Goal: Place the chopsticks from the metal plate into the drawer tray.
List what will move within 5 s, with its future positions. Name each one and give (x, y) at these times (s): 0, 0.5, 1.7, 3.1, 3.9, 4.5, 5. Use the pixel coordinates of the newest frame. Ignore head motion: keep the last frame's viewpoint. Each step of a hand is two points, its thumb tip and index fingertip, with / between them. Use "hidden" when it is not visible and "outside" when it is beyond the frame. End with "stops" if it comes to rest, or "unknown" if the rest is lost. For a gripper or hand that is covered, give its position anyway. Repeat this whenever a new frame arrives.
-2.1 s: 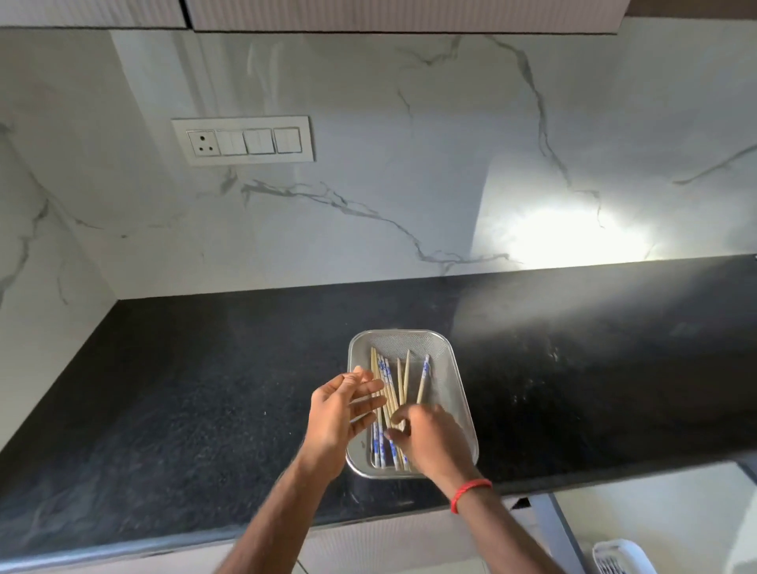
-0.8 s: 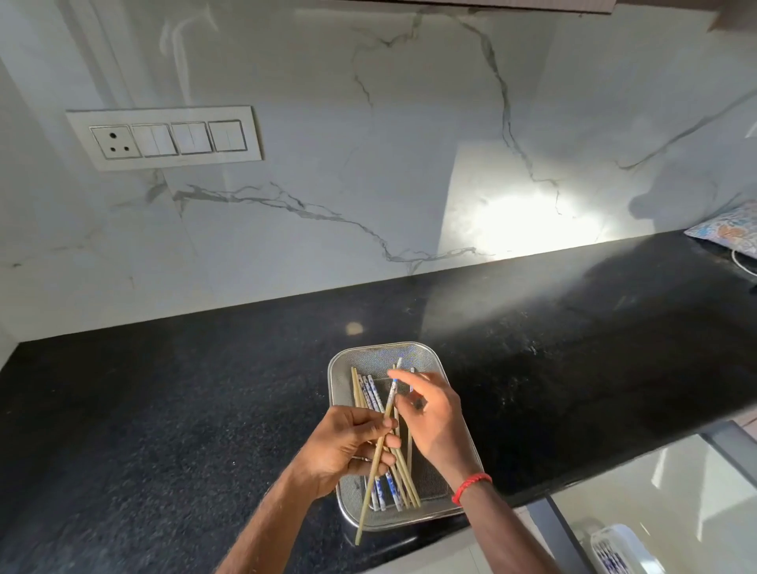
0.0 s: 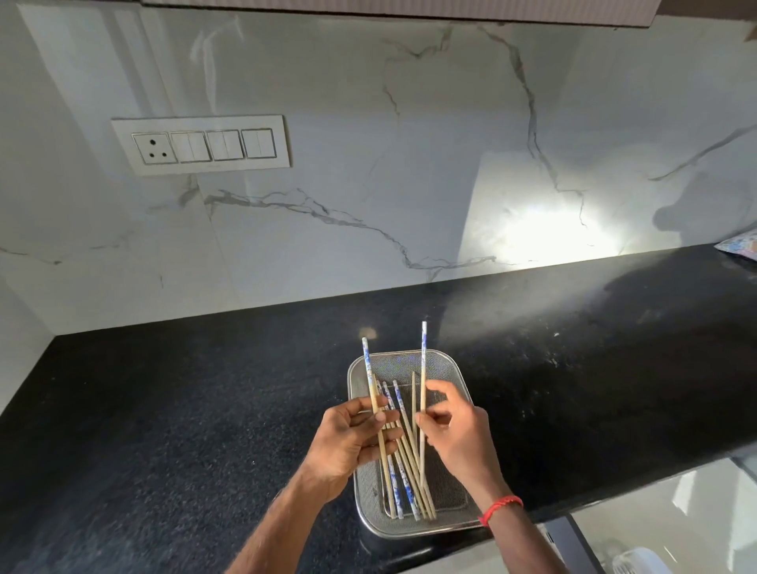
bunch of wooden chopsticks with blue-white ends: (380, 424) (380, 423) (407, 429) outside outside hidden hidden
left hand: (385, 418)/(387, 404) (385, 418)/(386, 409) (411, 424)/(408, 416) outside outside outside outside
right hand: (415, 418)/(420, 392) (404, 435)/(402, 431) (404, 457)/(415, 434) outside outside outside outside

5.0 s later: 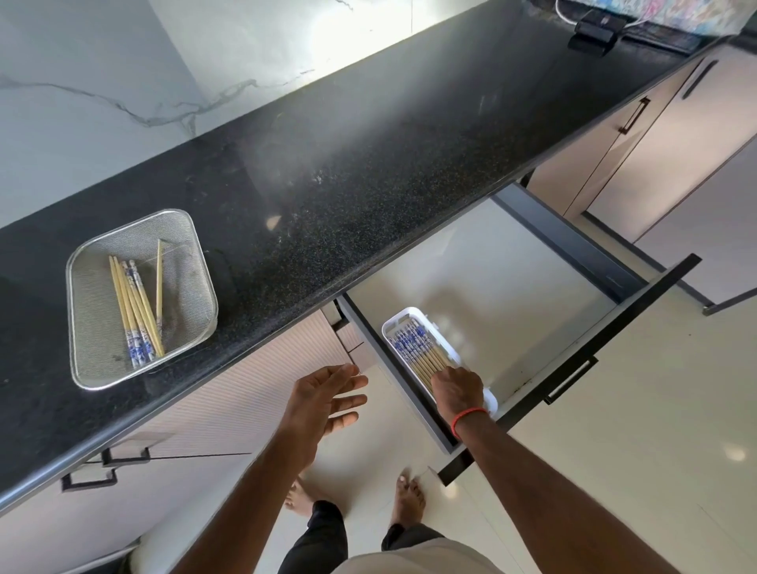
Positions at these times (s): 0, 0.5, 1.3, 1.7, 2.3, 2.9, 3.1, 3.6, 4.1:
bunch of wooden chopsticks with blue-white ends: hidden hidden hidden hidden (108, 314) (79, 296) (62, 302) (46, 311) (55, 309)
left hand: (347, 365)/(359, 370) (337, 370)/(349, 376) (298, 340)/(310, 345) (201, 302)/(218, 304) (24, 298)/(44, 296) (69, 294)/(90, 297) (65, 301)/(78, 299) (42, 306)/(62, 303) (58, 308)/(79, 302)
right hand: (447, 388)/(445, 385) (447, 380)/(440, 380) (381, 355)/(395, 357) (274, 297)/(290, 296) (106, 335)/(120, 320) (79, 338)/(80, 311) (66, 330)/(78, 322) (130, 336)/(135, 314) (57, 345)/(58, 328)

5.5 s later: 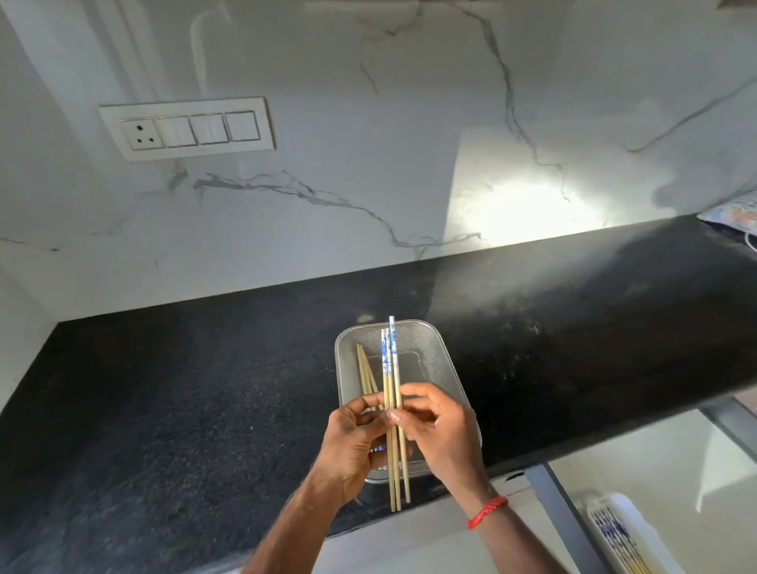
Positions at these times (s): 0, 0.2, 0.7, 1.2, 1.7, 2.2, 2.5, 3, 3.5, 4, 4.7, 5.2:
bunch of wooden chopsticks with blue-white ends: (394, 414) (416, 422) (517, 449) (647, 537) (710, 573) outside (702, 548) outside hidden hidden hidden hidden
left hand: (397, 418)/(397, 406) (421, 427)/(419, 411) (531, 460)/(527, 441) (655, 544)/(628, 506) outside/(659, 492) outside/(658, 494) outside/(656, 554) outside outside outside (610, 534)/(615, 544) (517, 454)/(514, 457)
right hand: (393, 414)/(397, 394) (414, 426)/(418, 412) (536, 450)/(532, 437) (644, 510)/(630, 495) (708, 553)/(692, 535) (720, 566)/(705, 542) (693, 545)/(687, 526) outside outside outside (657, 549)/(659, 546) (558, 471)/(562, 470)

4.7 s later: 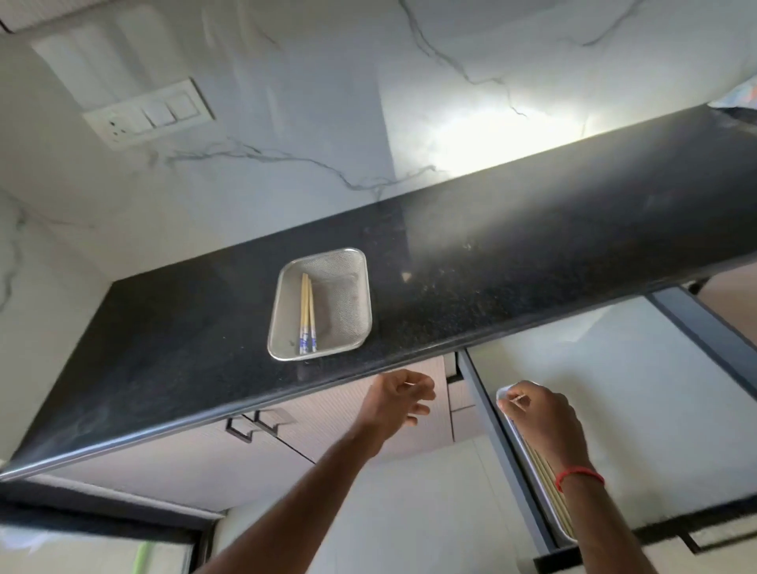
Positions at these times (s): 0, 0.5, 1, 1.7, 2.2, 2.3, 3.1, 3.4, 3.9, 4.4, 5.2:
bunch of wooden chopsticks with blue-white ends: (306, 314) (306, 314) (306, 314) (311, 314) (284, 286) (280, 289) (266, 298) (273, 296) (269, 299) (264, 300) (329, 297)
left hand: (428, 378)/(430, 385) (361, 325)/(366, 330) (283, 282)/(290, 284) (273, 272)/(278, 275) (280, 278)/(296, 291) (281, 283)/(295, 293) (263, 288)/(276, 292) (269, 287)/(282, 290) (263, 291)/(273, 290) (259, 291)/(271, 293) (328, 292)/(337, 290)
right hand: (499, 401)/(505, 400) (397, 337)/(401, 337) (302, 291)/(309, 291) (306, 314)/(314, 288) (283, 274)/(272, 265) (286, 272)/(270, 262) (304, 307)/(308, 293) (276, 284)/(259, 276) (287, 290)/(285, 284) (294, 292)/(295, 284) (328, 281)/(336, 273)

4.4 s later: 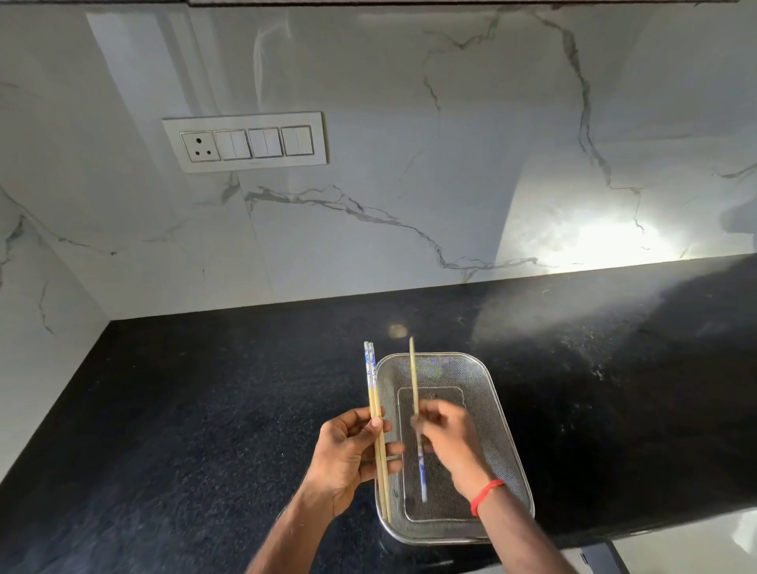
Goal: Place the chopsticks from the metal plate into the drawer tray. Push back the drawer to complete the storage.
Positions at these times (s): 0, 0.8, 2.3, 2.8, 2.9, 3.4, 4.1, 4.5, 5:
bunch of wooden chopsticks with blue-white ends: (378, 431) (494, 457) outside outside outside hidden hidden hidden hidden
kitchen drawer with black handle: (688, 547) (688, 547) (688, 547) (688, 547) (688, 547) (688, 547) outside outside outside
left hand: (383, 425)/(388, 421) (508, 460)/(503, 447) outside outside outside outside outside outside outside
right hand: (413, 420)/(414, 406) (502, 438)/(506, 422) outside outside outside outside outside outside outside

